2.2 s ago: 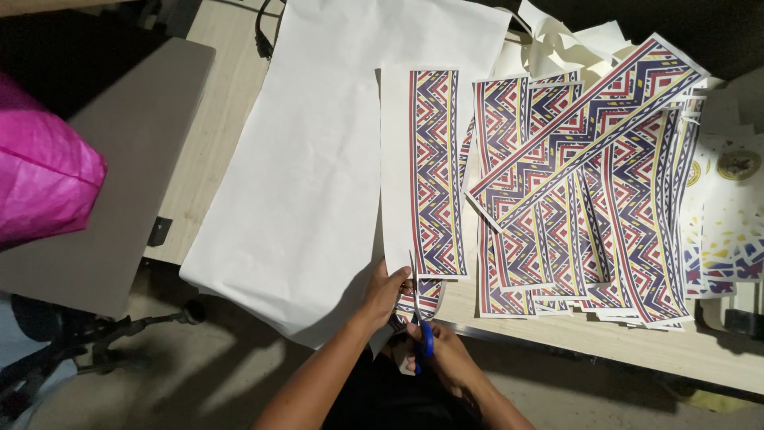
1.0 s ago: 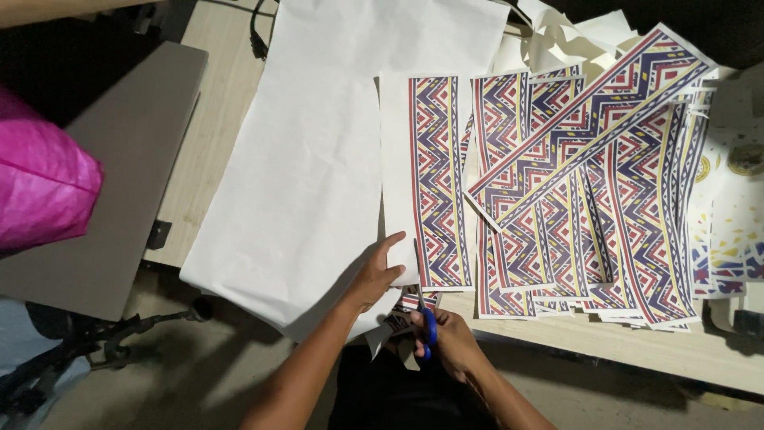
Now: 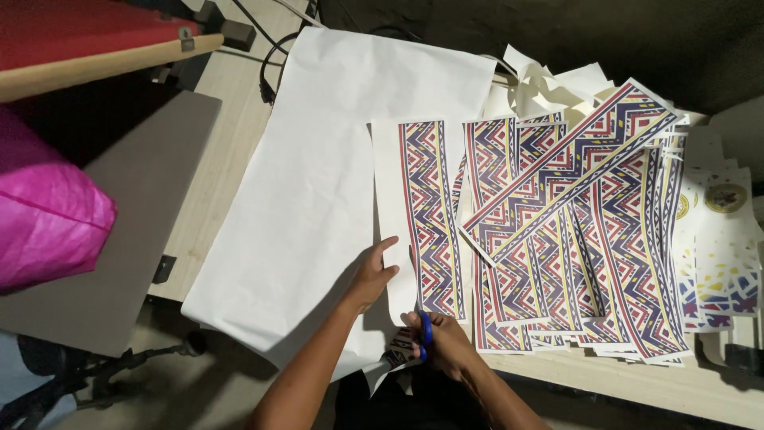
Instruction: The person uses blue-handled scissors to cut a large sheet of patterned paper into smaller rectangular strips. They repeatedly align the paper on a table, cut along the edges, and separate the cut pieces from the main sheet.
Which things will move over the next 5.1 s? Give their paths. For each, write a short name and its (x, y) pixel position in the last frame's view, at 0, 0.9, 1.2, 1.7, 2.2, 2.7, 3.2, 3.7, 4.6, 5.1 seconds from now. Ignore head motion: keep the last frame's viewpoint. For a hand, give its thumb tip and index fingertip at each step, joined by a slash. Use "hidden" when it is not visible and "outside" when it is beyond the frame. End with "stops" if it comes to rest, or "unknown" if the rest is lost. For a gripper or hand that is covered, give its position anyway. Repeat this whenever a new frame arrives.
blue-handled scissors: (421, 308) (423, 270) (423, 278) (421, 267) (425, 252) (429, 237) (429, 224) (430, 209) (482, 238) (619, 282)
zigzag-patterned paper strip: (429, 220) (437, 225) (435, 230) (439, 241) (445, 249) (449, 253) (451, 258) (451, 250) (445, 242) (445, 241)
wide white paper offcut: (389, 221) (399, 226) (399, 234) (400, 245) (407, 249) (411, 250) (411, 249) (412, 242) (457, 256) (578, 294)
left hand: (399, 267)/(396, 239) (402, 275)/(405, 244) (404, 259)/(402, 237) (406, 256)/(404, 228) (411, 265)/(411, 236) (414, 268)/(413, 238) (414, 269)/(413, 240) (414, 263)/(413, 233) (411, 255)/(413, 252) (466, 259)/(455, 224)
right hand: (409, 315)/(413, 327) (414, 273)/(416, 292) (411, 289)/(412, 295) (413, 273)/(410, 287) (418, 258)/(421, 277) (422, 240)/(419, 257) (420, 225)/(421, 239) (419, 212)/(420, 225) (462, 245)/(466, 245) (588, 301)/(589, 287)

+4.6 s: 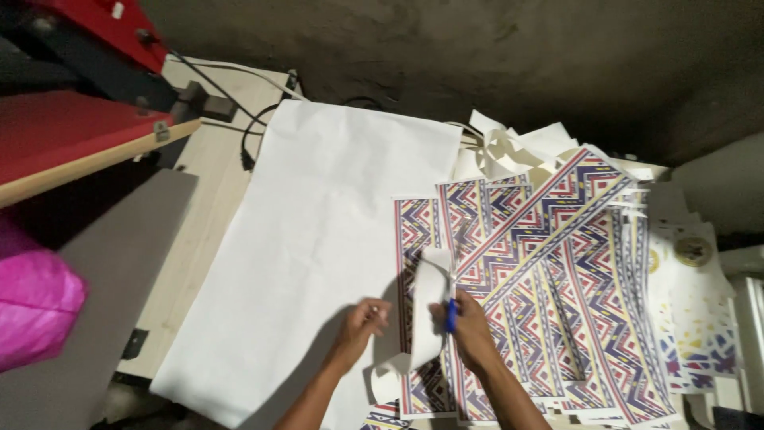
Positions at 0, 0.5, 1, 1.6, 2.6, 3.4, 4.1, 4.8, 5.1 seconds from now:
blue-handled scissors: (452, 296) (589, 341) (583, 300) (641, 196) (556, 312) (549, 310) (361, 368) outside (324, 394)
zigzag-patterned paper strip: (417, 301) (418, 299) (417, 295) (431, 269) stops
wide white paper offcut: (427, 317) (549, 354) (549, 315) (549, 212) (528, 160) (488, 184) stops
left hand: (384, 313)/(388, 308) (441, 315)/(428, 279) (435, 302)/(431, 294) (512, 234)/(508, 211) (489, 181)/(490, 186) (378, 303)/(374, 278) outside outside (323, 402)/(321, 388)
right hand: (432, 304)/(437, 302) (559, 362)/(561, 345) (553, 319)/(551, 296) (598, 214)/(602, 205) (536, 324)/(540, 322) (527, 332)/(534, 324) (368, 404)/(363, 382) outside (336, 415)/(320, 380)

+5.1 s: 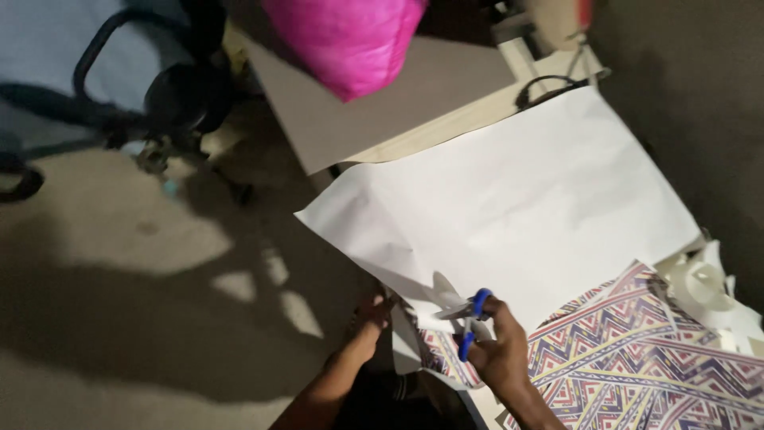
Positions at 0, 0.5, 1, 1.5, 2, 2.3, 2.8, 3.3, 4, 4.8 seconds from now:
blue-handled scissors: (468, 315) (665, 313) outside outside outside outside outside outside outside outside
large patterned paper sheet with white back: (501, 221) (505, 237) (526, 242) (571, 221) (594, 303) (543, 274) (552, 298) (543, 292) (555, 307) (537, 286)
left hand: (384, 306)/(385, 296) (364, 286)/(382, 278) (392, 267)/(392, 264) (716, 169)/(720, 140) outside (733, 424)/(741, 411) outside (561, 411)/(571, 398) outside (587, 384)/(587, 383)
right hand: (461, 337)/(477, 305) (591, 314)/(621, 298) outside outside outside outside outside outside outside outside

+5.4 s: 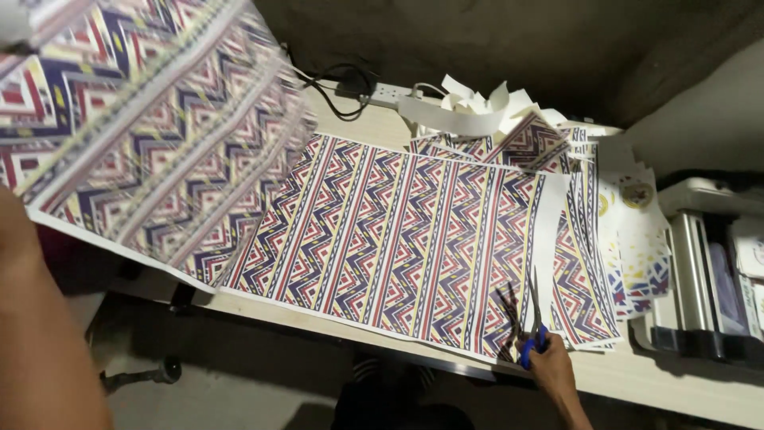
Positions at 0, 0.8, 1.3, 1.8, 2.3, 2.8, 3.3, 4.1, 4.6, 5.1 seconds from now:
blue-handled scissors: (536, 325) (404, 181) (362, 181) (406, 231) (481, 221) (509, 193) (219, 152) (504, 282) (565, 367) (587, 376)
large patterned paper sheet with white back: (322, 215) (321, 239) (316, 238) (332, 235) (327, 240) (335, 245) (326, 231) (352, 244) (378, 251) (396, 250)
left hand: (189, 177)/(191, 167) (302, 282)/(301, 272) (135, 256)/(137, 242) (259, 301)/(261, 289) (390, 334)/(398, 314) (367, 263)/(355, 234) (262, 274)/(242, 260) (380, 352)/(385, 328) (491, 419)/(502, 380) (518, 383)/(531, 397)
right hand: (519, 341)/(536, 339) (396, 185)/(383, 191) (343, 197)/(347, 202) (398, 230)/(395, 236) (476, 227)/(476, 241) (471, 220)/(484, 214) (200, 165)/(215, 157) (497, 304)/(501, 291) (555, 396)/(578, 386) (565, 381)/(573, 382)

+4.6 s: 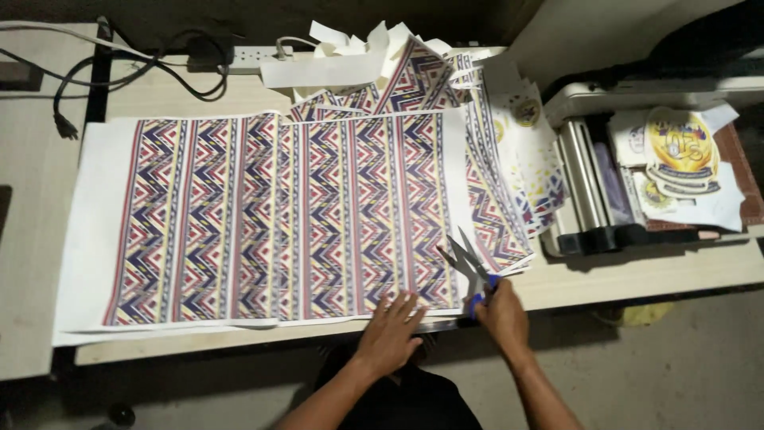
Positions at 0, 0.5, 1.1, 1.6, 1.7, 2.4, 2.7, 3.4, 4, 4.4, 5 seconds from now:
blue-handled scissors: (481, 275) (498, 277) (474, 365) (469, 347) (471, 349) (470, 316) (470, 306) (464, 270) (466, 248) (460, 249) (466, 246)
large patterned paper sheet with white back: (269, 221) (288, 215) (281, 212) (277, 212) (277, 212) (278, 212) (280, 214) (273, 217) (272, 215) (279, 211) (273, 219)
left hand: (420, 343)/(424, 305) (438, 303)/(454, 311) (452, 296)/(451, 293) (453, 294)/(450, 289) (448, 290)/(449, 290) (451, 295)/(447, 296) (450, 297)/(444, 288) (453, 297)/(448, 298) (456, 301)/(454, 301) (472, 314)/(459, 298) (452, 295)/(459, 285)
right hand: (476, 303)/(494, 288) (479, 288)/(488, 286) (464, 380)/(467, 386) (457, 359)/(463, 366) (457, 360)/(465, 365) (455, 325)/(463, 335) (455, 310)/(459, 320) (449, 275)/(450, 285) (450, 254)/(454, 265) (447, 258)/(448, 263) (452, 251)/(457, 261)

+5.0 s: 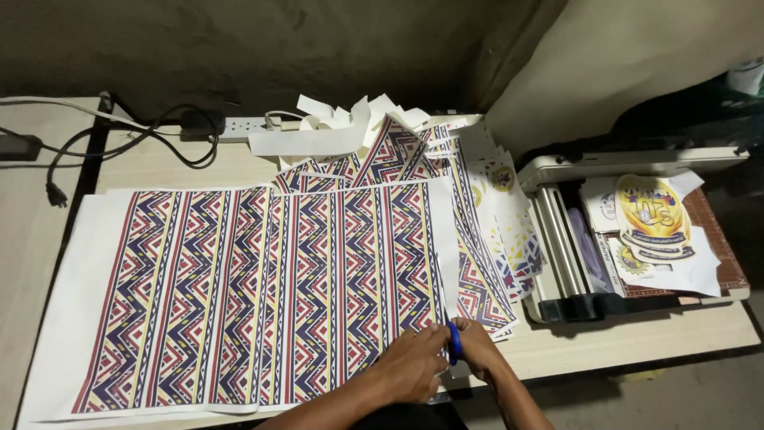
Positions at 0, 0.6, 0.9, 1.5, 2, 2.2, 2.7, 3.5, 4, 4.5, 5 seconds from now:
blue-handled scissors: (449, 320) (452, 308) (451, 289) (450, 262) (450, 238) (450, 242) (468, 229) (465, 182) (459, 215) (437, 167) (393, 69)
long narrow white paper offcut: (446, 265) (446, 265) (446, 265) (446, 265) (446, 265) (446, 265) (446, 265) (450, 251) (433, 238) (348, 118) (293, 103)
left hand: (433, 380)/(440, 368) (436, 390)/(436, 383) (437, 398)/(435, 392) (437, 403)/(442, 397) (440, 393)/(443, 393) (440, 393)/(443, 391) (429, 378)/(432, 371) (414, 315)/(412, 306) (420, 265)/(407, 226) (344, 127)/(356, 141) (255, 132)/(271, 142)
right hand: (435, 326)/(440, 335) (435, 313)/(442, 324) (434, 293)/(439, 306) (431, 267)/(435, 280) (433, 243)/(437, 256) (433, 249)/(441, 260) (453, 244)/(474, 247) (444, 200)/(470, 200) (444, 235)/(452, 226) (423, 194)/(430, 174) (402, 94)/(409, 81)

